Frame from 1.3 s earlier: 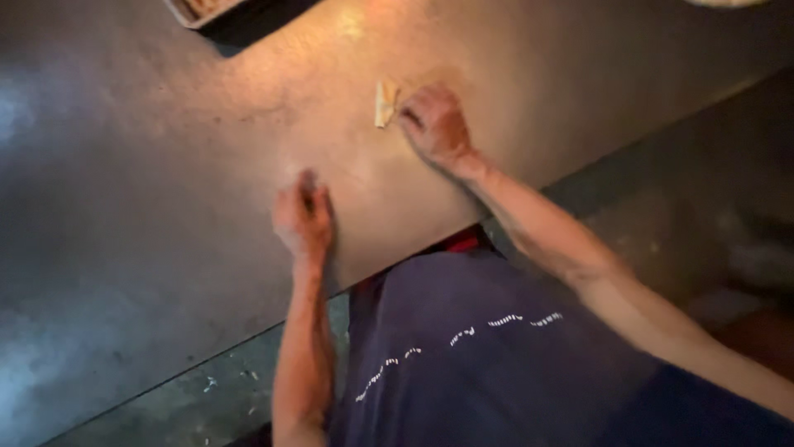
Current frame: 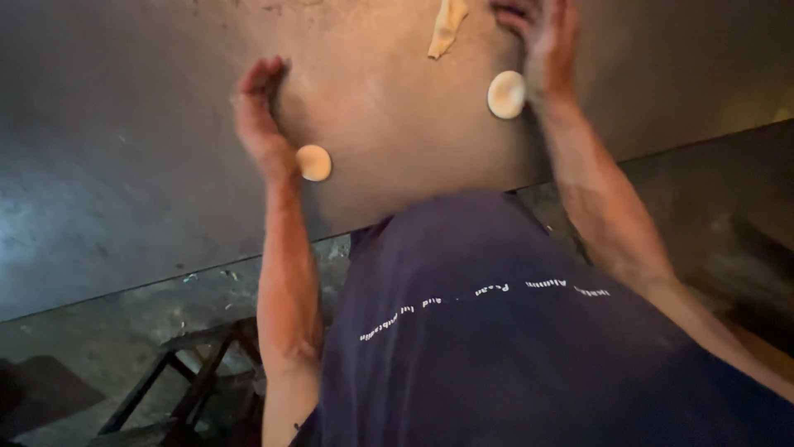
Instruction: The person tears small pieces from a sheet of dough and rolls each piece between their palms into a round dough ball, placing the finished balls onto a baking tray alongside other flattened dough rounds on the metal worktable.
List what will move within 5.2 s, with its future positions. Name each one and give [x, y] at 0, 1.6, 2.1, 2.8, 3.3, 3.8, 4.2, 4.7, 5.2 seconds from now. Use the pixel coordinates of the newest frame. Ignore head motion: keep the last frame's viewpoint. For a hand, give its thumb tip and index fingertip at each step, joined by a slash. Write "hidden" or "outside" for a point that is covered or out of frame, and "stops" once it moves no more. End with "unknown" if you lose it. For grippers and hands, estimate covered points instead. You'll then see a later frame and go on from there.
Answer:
small pale dough piece: hidden hidden [699, 126] hidden hidden hidden hidden [489, 117] [489, 117]
left hand: [261, 97]/[263, 58] [292, 65]/[258, 38] [319, 81]/[291, 54] [336, 139]/[327, 114] [330, 120]/[325, 99] [351, 123]/[347, 99] [336, 112]/[327, 89] [370, 98]/[326, 56] [282, 126]/[273, 96]

